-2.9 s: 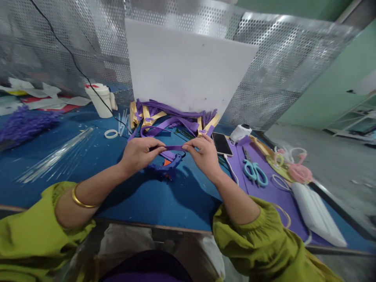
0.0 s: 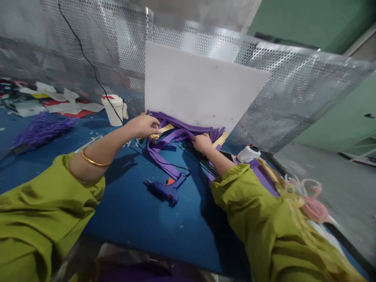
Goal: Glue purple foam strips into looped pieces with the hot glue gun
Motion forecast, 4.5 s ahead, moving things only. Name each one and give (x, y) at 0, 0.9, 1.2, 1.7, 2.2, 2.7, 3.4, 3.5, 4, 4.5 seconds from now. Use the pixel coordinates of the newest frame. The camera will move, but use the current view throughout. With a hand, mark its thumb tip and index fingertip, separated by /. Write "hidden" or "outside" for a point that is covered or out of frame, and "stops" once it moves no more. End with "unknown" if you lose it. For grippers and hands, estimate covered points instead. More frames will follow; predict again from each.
wide purple foam strip: hidden (202, 171) (184, 162) (178, 162) (174, 170) (183, 162) (187, 157) (187, 157) (183, 154) (176, 153)
left hand: (160, 133)/(161, 130) (179, 150)/(193, 159) (184, 182)/(181, 181) (160, 169)/(157, 170) (159, 168)/(155, 171) (155, 162)/(151, 161) (150, 153)/(146, 152) (150, 153)/(146, 153) (145, 147)/(145, 146) unknown
right hand: (194, 141)/(192, 143) (221, 146)/(222, 145) (222, 153)/(222, 142) (213, 165)/(211, 153) (198, 178)/(197, 173) (225, 162)/(228, 167) (235, 160)/(239, 163) (235, 161)/(239, 163) (227, 161)/(230, 163) (224, 171)/(221, 164)

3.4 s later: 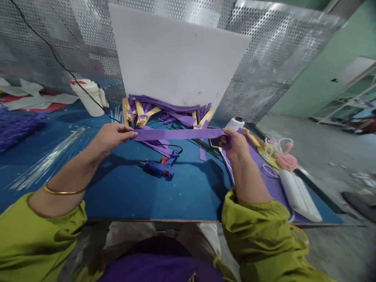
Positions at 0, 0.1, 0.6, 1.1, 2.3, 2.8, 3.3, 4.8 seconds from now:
wide purple foam strip: (178, 134) (177, 134) (173, 131) (166, 132) (170, 137) (225, 79) (223, 76) (207, 75)
left hand: (139, 136)/(136, 136) (139, 135)/(135, 136) (134, 129)/(133, 129) unknown
right hand: (222, 130)/(226, 132) (222, 130)/(226, 132) (215, 132)/(218, 134) (213, 140)/(210, 135) (165, 155)/(156, 150) (213, 89)/(203, 86) (220, 98)/(206, 90) (213, 80)/(208, 81)

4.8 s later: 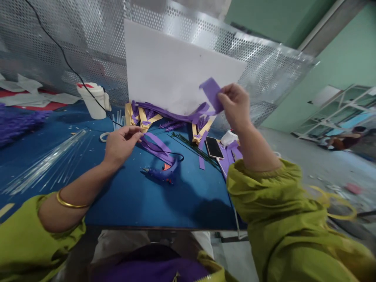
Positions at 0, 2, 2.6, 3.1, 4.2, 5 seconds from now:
wide purple foam strip: (212, 93) (159, 190) (167, 189) (179, 191) (163, 182) (162, 182)
blue hot glue gun: (160, 174) (159, 175) (179, 156) (150, 185) (142, 187) (142, 186)
left hand: (143, 133)/(142, 129) (114, 185)/(111, 186) (118, 184)/(115, 174) (116, 201)/(119, 190) (119, 203)/(120, 187) (120, 200)/(119, 187)
right hand: (216, 98)/(212, 98) (170, 170)/(163, 169) (173, 165)/(169, 163) (143, 194)/(148, 192) (133, 192)/(142, 192) (132, 191)/(143, 192)

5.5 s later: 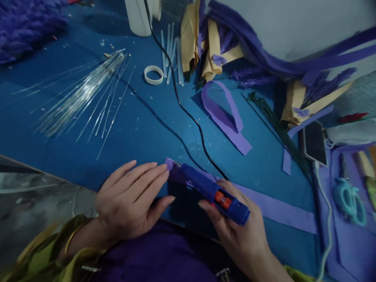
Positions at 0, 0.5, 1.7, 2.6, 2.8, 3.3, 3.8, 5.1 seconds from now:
wide purple foam strip: (246, 196) (231, 195) (226, 177) (227, 160) (240, 168) (243, 173) (242, 173) (249, 176)
blue hot glue gun: (214, 193) (270, 204) (246, 170) hidden hidden hidden outside outside
left hand: (172, 192)/(172, 173) (167, 189)/(173, 175) (206, 214)/(194, 186) outside/(356, 65) unknown
right hand: (202, 197)/(209, 196) (241, 211)/(241, 206) (233, 181)/(238, 177) unknown

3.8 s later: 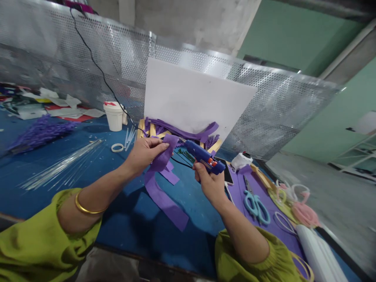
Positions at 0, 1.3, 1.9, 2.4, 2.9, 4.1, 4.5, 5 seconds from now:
wide purple foam strip: (150, 183) (152, 183) (151, 184) (151, 183) (151, 182) (153, 180) (155, 180) (207, 170)
blue hot glue gun: (204, 157) (197, 161) (194, 162) (190, 165) (187, 166) (172, 178) stops
left hand: (172, 146)/(171, 151) (171, 143)/(169, 147) (170, 140)/(169, 144) (169, 139)/(167, 143) (167, 136)/(166, 140) (157, 131)/(159, 135) (169, 135)/(165, 138) (176, 143)/(171, 144)
right hand: (193, 161)/(196, 170) (188, 166)/(195, 174) (185, 169)/(193, 176) (181, 171)/(190, 176) (177, 173)/(190, 178) (184, 181)/(173, 176) (180, 181)/(173, 171) (192, 157)/(191, 149)

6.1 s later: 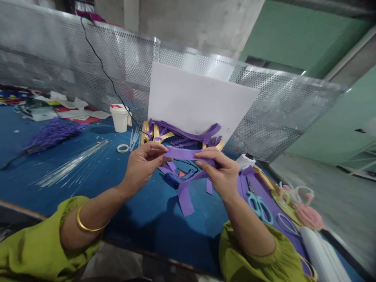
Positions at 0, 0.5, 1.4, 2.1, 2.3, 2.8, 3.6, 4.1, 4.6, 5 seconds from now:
wide purple foam strip: (206, 163) (204, 165) (203, 167) (202, 168) (201, 169) (197, 171) (191, 175) (189, 175) (191, 171) (191, 171)
left hand: (173, 157)/(166, 152) (168, 154)/(160, 154) (168, 154)/(164, 145) (168, 153)/(169, 154) (168, 153)/(167, 154) (172, 154)/(172, 154) (177, 161)/(174, 163) (177, 163)/(173, 163) (168, 151)/(166, 152) (160, 145)/(164, 147)
right hand: (195, 160)/(196, 157) (192, 159)/(195, 162) (192, 160)/(199, 167) (191, 162)/(198, 169) (189, 162)/(196, 169) (186, 163)/(191, 170) (180, 168)/(185, 174) (178, 169)/(182, 174) (184, 166)/(187, 172) (186, 165)/(188, 170)

